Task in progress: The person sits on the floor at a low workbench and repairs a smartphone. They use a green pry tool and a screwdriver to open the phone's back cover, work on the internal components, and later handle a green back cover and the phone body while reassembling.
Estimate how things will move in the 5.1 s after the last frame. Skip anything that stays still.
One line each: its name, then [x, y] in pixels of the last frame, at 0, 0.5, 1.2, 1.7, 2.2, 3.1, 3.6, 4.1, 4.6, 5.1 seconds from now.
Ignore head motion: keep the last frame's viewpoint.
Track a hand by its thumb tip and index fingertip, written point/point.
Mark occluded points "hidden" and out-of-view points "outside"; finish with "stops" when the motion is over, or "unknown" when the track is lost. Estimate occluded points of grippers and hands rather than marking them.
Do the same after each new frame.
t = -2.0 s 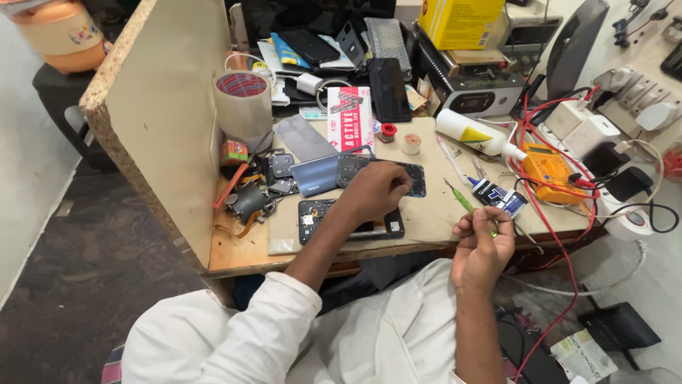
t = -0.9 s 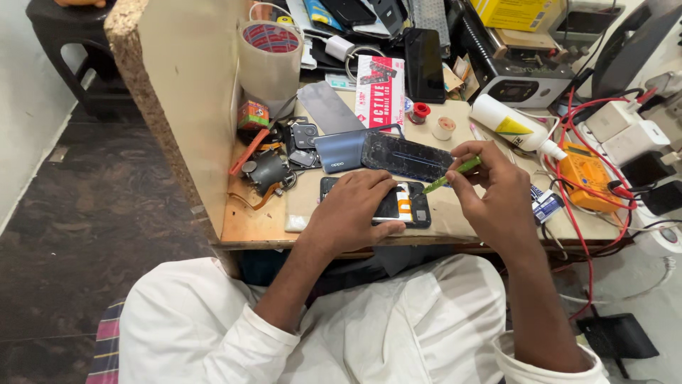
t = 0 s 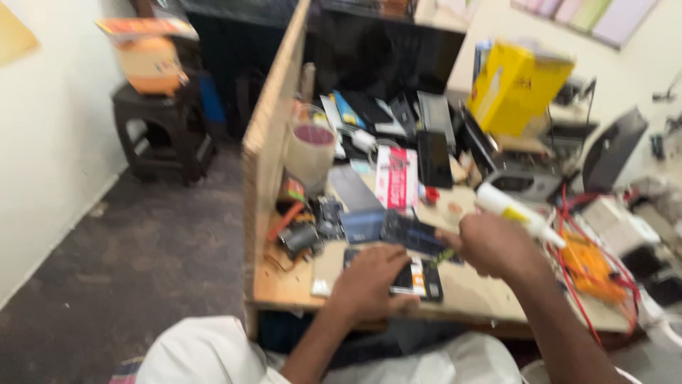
green precision screwdriver: [448, 254] [442, 273] [448, 275] [455, 280] [467, 278] [520, 304] [506, 304] [481, 311] [488, 326] [485, 331]
left hand: [413, 302]/[406, 255] [416, 327]/[418, 290] [417, 332]/[422, 295] [423, 336]/[426, 297] [425, 334]/[424, 297] [445, 306]/[453, 299] [445, 306]/[439, 305] [446, 317]/[448, 289] [444, 318]/[448, 290] [435, 311]/[446, 293]
right hand: [443, 237]/[464, 239] [436, 260]/[462, 250] [445, 272]/[451, 260] [455, 276]/[452, 265] [468, 270]/[468, 263] [533, 297]/[531, 295] [510, 306]/[510, 296] [483, 317]/[486, 304] [497, 332]/[495, 323] [486, 337]/[488, 323]

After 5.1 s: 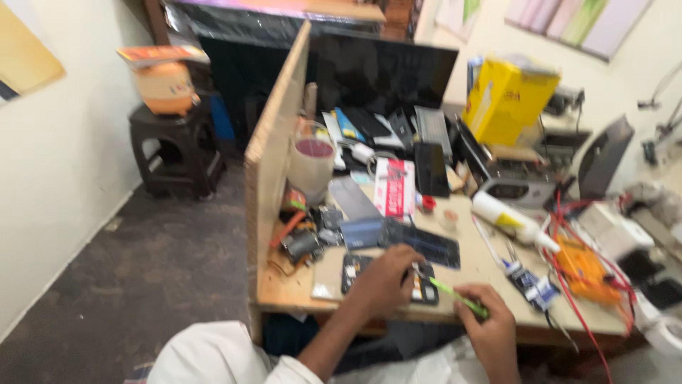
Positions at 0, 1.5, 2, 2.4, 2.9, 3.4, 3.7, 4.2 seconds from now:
green precision screwdriver: [456, 295] [458, 296] [527, 303] [580, 330] [488, 293] [462, 279] [458, 278] [449, 289]
left hand: [412, 276]/[421, 262] [422, 280]/[427, 257] [457, 284]/[465, 263] [470, 267]/[483, 252] [415, 305]/[416, 278] [404, 306]/[405, 279] stops
right hand: [457, 300]/[459, 289] [459, 301]/[462, 295] [533, 314]/[545, 310] [585, 332]/[599, 331] [485, 283]/[489, 269] [457, 268]/[458, 256] [453, 266]/[454, 254] [443, 286]/[468, 287]

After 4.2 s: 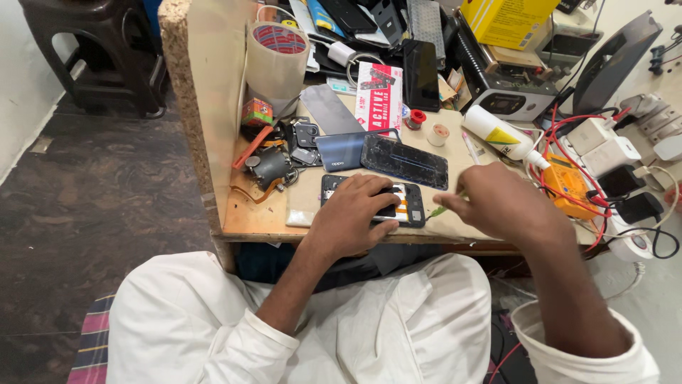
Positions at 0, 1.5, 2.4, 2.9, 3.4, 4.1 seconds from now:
green precision screwdriver: [444, 207] [449, 211] [442, 207] [447, 206] [460, 202] [447, 247]
right hand: [440, 204]/[463, 205] [450, 205]/[485, 212] [443, 209]/[434, 199] [445, 199]/[446, 192] [464, 206]/[465, 196] [442, 252]/[445, 240]

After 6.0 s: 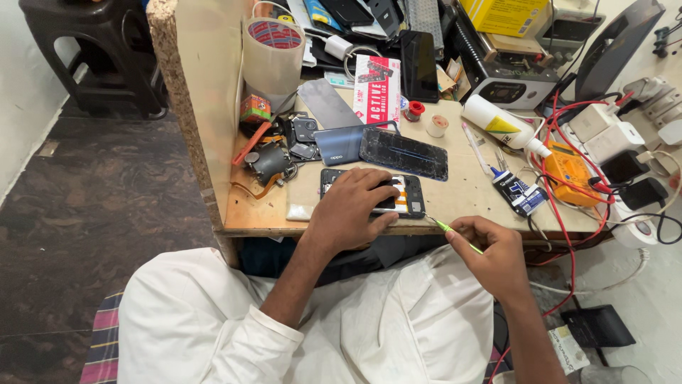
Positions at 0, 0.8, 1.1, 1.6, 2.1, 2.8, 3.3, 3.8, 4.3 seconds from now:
green precision screwdriver: [454, 235] [447, 228] [456, 221] [480, 237] [507, 253] [453, 210] [432, 202] stops
left hand: [395, 220]/[396, 193] [396, 219]/[396, 194] [397, 220]/[395, 195] [421, 201]/[418, 201] [438, 184]/[440, 179] [392, 217]/[390, 189] [387, 216]/[384, 189] stops
right hand: [450, 236]/[451, 229] [441, 230]/[446, 221] [449, 220]/[455, 211] [475, 236]/[480, 229] [505, 259]/[509, 243] [451, 213]/[452, 208] [430, 199]/[442, 198] stops

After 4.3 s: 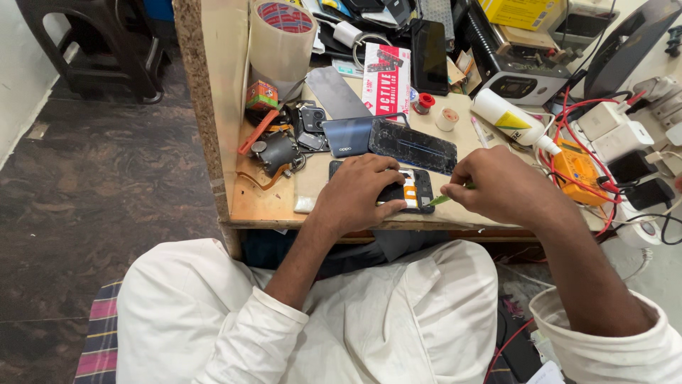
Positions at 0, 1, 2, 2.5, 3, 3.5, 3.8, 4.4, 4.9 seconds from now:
green precision screwdriver: [448, 195] [423, 194] [430, 192] [439, 189] [457, 198] [469, 201] [466, 232] [455, 246] [455, 247]
right hand: [446, 194]/[458, 194] [429, 193]/[443, 192] [427, 194]/[431, 174] [432, 185]/[434, 170] [450, 210]/[447, 190] [466, 199]/[466, 188] [470, 231]/[471, 225] [455, 251]/[462, 243] [455, 252]/[462, 245]

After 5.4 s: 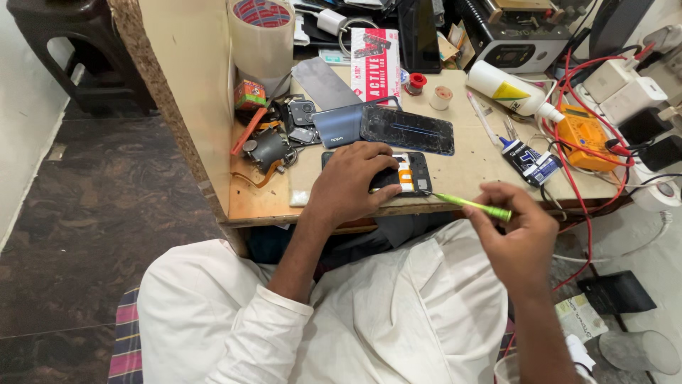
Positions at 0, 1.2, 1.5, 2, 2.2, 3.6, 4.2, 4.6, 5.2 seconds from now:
green precision screwdriver: [469, 205] [447, 172] [437, 175] [431, 162] [433, 165] [453, 216] [450, 215] [448, 208] [468, 217]
left hand: [397, 191]/[394, 166] [395, 192]/[391, 166] [397, 192]/[392, 166] [394, 187]/[389, 158] [393, 191]/[389, 165] [398, 196]/[393, 171] [397, 196]/[393, 170] [411, 188]/[402, 175] [453, 196]/[451, 190]
right hand: [468, 206]/[481, 187] [450, 171]/[450, 152] [443, 179]/[432, 166] [433, 160]/[423, 137] [428, 160]/[422, 142] [459, 220]/[459, 211] [463, 218]/[455, 213] [464, 214]/[453, 208] [479, 226]/[472, 219]

